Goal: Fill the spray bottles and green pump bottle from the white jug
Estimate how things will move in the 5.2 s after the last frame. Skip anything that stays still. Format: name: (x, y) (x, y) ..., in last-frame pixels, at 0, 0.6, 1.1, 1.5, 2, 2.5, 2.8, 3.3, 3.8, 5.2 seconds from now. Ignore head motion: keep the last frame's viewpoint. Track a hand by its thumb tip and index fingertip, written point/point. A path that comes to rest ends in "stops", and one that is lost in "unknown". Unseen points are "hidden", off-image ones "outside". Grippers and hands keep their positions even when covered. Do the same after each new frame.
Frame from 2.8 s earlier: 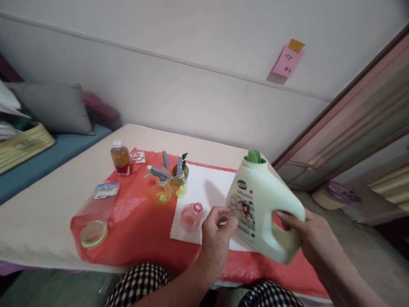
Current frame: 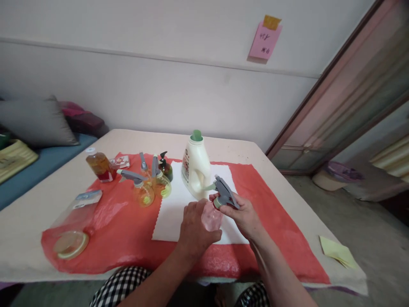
pink spray bottle: (212, 217) (216, 219) (213, 216) (213, 218) (219, 222) (219, 216) (218, 212) (225, 217) (226, 219) (235, 168)
gray spray head: (224, 193) (226, 192) (221, 191) (220, 188) (248, 183) (251, 181) (259, 179) (265, 177) (264, 180) (249, 154)
left hand: (213, 229)/(208, 202) (217, 234)/(213, 203) (214, 228)/(209, 202) (223, 228)/(208, 198) (209, 203)/(226, 215) (208, 203)/(214, 204) (221, 218)/(199, 198) (223, 217)/(218, 205) (218, 211)/(219, 205) (231, 260)/(230, 243)
right hand: (219, 207)/(216, 197) (225, 205)/(221, 196) (216, 202)/(217, 194) (213, 199)/(208, 198) (233, 193)/(225, 194) (241, 192)/(230, 188) (243, 185)/(234, 185) (249, 187)/(239, 188) (247, 187)/(237, 188) (242, 155)/(242, 158)

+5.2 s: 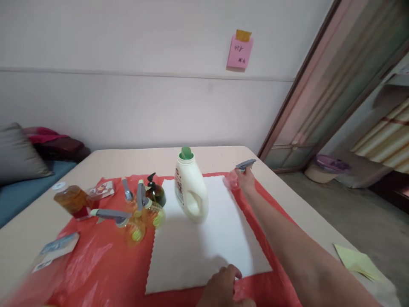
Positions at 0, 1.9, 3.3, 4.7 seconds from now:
yellow spray bottle: (134, 230) (201, 260) (227, 300) (174, 237)
gray spray head: (113, 215) (210, 236) (244, 213) (224, 212)
left hand: outside/(242, 280) (212, 262)/(195, 236) (232, 285)/(239, 274) (182, 241)/(164, 218)
right hand: (238, 165)/(238, 168) (204, 269)/(203, 233) (249, 221)/(243, 235) (234, 222)/(229, 217)

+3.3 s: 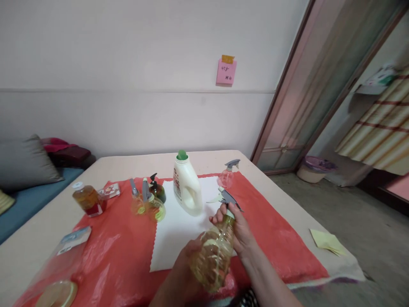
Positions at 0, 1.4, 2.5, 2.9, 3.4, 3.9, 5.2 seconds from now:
white detergent jug: (187, 184) (187, 184) (211, 188) (234, 231) (232, 237) (228, 236) (226, 232)
yellow spray bottle: (213, 258) (174, 226) stops
gray spray head: (229, 200) (218, 206) hidden hidden hidden hidden hidden
left hand: (216, 245)/(223, 243) (181, 228)/(166, 211) (217, 246)/(203, 225) (215, 234)/(212, 220) (203, 229)/(209, 218) (190, 218)/(205, 214) (191, 217)/(202, 213)
right hand: (229, 201)/(226, 214) (226, 214)/(222, 211) (216, 189)/(219, 186) (241, 226)/(249, 225) (235, 236)/(237, 223) (230, 246)/(229, 228) (239, 234)/(223, 223)

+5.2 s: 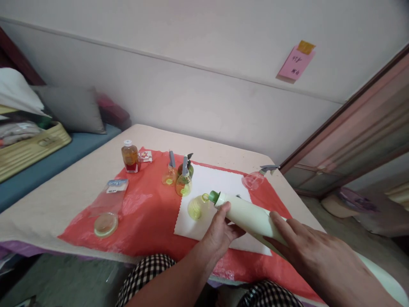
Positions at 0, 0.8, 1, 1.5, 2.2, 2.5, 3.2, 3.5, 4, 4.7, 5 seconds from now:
right hand: (289, 235)/(271, 219) (296, 234)/(272, 221) (295, 234)/(271, 220) (294, 233)/(270, 220) (293, 233)/(270, 220) (295, 235)/(270, 221) (297, 234)/(272, 218) (295, 233)/(271, 218) (297, 236)/(271, 218) stops

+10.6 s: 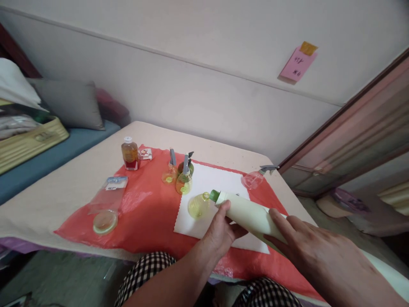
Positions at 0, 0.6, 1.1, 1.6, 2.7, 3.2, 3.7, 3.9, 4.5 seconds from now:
white detergent jug: (267, 225) (266, 225) (267, 226) (267, 226) (265, 224) (264, 224) (244, 178) (225, 165) (231, 167)
left hand: (227, 201)/(237, 201) (226, 201)/(237, 201) (228, 201)/(238, 201) (227, 201)/(237, 202) (226, 200)/(237, 202) (230, 202)/(234, 204) (242, 215)/(238, 221) (240, 217)/(237, 219) (234, 214)/(231, 211)
right hand: (300, 236)/(273, 220) (298, 235)/(272, 220) (300, 237)/(272, 223) (298, 235)/(272, 220) (293, 233)/(269, 217) (282, 232)/(285, 234) (247, 178)/(247, 179) (227, 171)/(230, 174) (241, 204)/(242, 205)

